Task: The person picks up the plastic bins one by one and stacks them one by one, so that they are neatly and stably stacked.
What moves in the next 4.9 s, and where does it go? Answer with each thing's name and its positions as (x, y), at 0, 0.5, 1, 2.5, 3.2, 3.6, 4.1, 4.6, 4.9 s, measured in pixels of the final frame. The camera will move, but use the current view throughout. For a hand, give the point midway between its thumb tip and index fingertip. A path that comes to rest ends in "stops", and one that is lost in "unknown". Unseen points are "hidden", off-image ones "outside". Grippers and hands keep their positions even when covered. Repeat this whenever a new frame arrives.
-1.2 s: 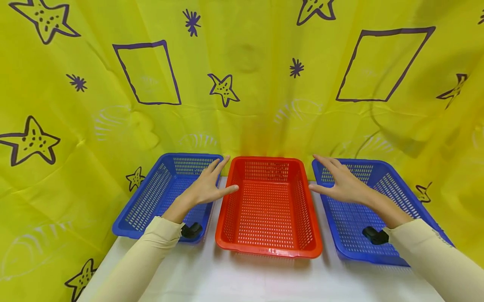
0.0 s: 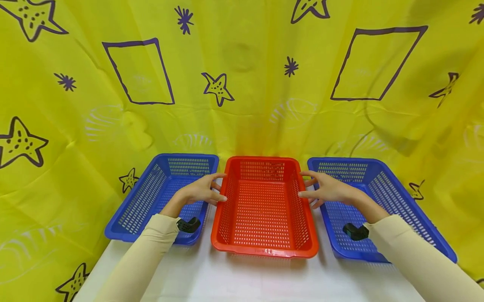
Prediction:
red plastic basket: (263, 206) (263, 206) (263, 206) (264, 200) (256, 193) (245, 189) (227, 185) (205, 182) (190, 182)
left hand: (230, 187) (229, 190) (229, 190) (225, 182) (216, 175) (205, 171) (187, 169) (165, 168) (153, 167)
right hand: (303, 184) (304, 192) (304, 193) (308, 183) (302, 176) (292, 171) (275, 166) (253, 163) (240, 164)

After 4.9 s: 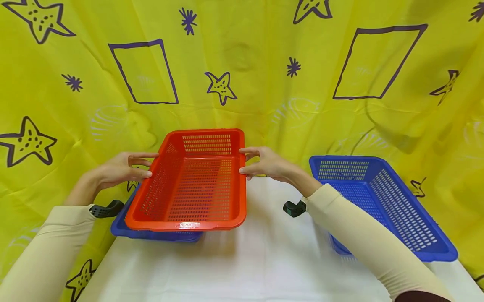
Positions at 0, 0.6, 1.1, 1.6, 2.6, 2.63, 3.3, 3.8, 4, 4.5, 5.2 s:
red plastic basket: (194, 180) (177, 179) (173, 177) (170, 179) (172, 191) (172, 191) (174, 193) stops
left hand: (157, 166) (138, 165) (134, 163) (135, 165) (141, 177) (141, 178) (142, 180) stops
right hand: (242, 162) (223, 161) (217, 161) (213, 164) (212, 178) stops

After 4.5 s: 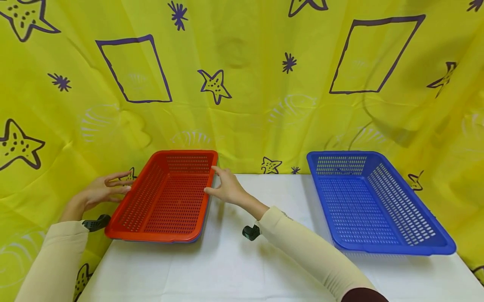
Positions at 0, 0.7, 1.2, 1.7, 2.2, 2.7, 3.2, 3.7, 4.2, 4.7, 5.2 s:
red plastic basket: (171, 195) (171, 196) (171, 196) (171, 196) (172, 196) (173, 197) (180, 197) (189, 198) (189, 198) (199, 200) (213, 201)
blue plastic basket: (159, 242) (159, 242) (159, 242) (160, 243) (160, 243) (161, 245) (168, 245) (178, 246) (180, 247) (191, 251) (207, 252)
left hand: (134, 180) (135, 183) (137, 185) (137, 186) (137, 186) (139, 188) (146, 189) (154, 190) (155, 190) (165, 192) (178, 193)
right hand: (211, 177) (210, 179) (208, 185) (208, 186) (208, 186) (210, 187) (219, 188) (229, 189) (231, 189) (242, 192) (256, 193)

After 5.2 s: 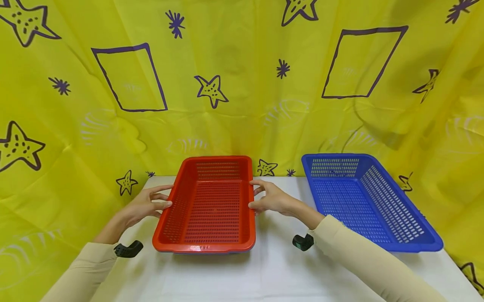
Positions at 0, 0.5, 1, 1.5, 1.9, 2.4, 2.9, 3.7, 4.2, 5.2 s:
red plastic basket: (210, 203) (227, 204) (241, 203) (246, 203) stops
blue plastic basket: (205, 253) (223, 253) (239, 253) (245, 253) stops
left hand: (175, 195) (190, 195) (204, 194) (209, 194) (209, 193) (211, 189) (211, 172) (230, 154) (256, 153) (311, 159)
right hand: (253, 195) (269, 195) (283, 195) (288, 194) (288, 194) (288, 190) (293, 183) (317, 168) (347, 166) (395, 165)

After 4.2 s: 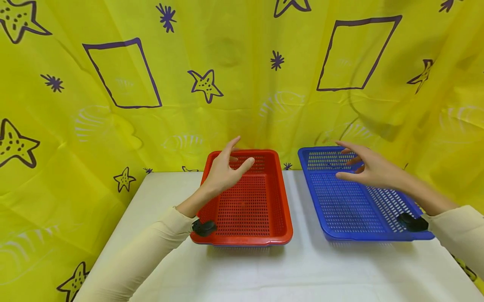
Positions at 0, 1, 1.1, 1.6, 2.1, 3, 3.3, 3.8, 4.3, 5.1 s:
left hand: (250, 147) (306, 153) (309, 154) (314, 157) (315, 164) (316, 177) (316, 177) (316, 177) (314, 176) (307, 167)
right hand: (341, 159) (389, 157) (391, 158) (396, 169) (392, 172) (390, 174) (390, 174) (390, 175) (390, 175) (395, 170)

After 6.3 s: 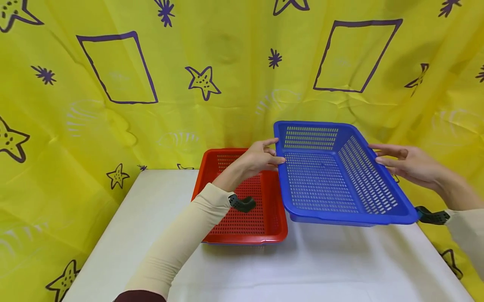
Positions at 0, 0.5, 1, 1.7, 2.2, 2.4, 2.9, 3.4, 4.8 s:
blue plastic basket: (333, 173) (311, 169) (288, 169) (253, 170) (239, 171) (238, 172) (238, 178) (239, 184) (237, 192)
left hand: (286, 149) (264, 146) (243, 149) (209, 152) (196, 154) (196, 155) (199, 162) (201, 169) (201, 176)
right hand: (377, 154) (354, 149) (333, 149) (299, 146) (285, 147) (284, 149) (283, 157) (283, 165) (279, 173)

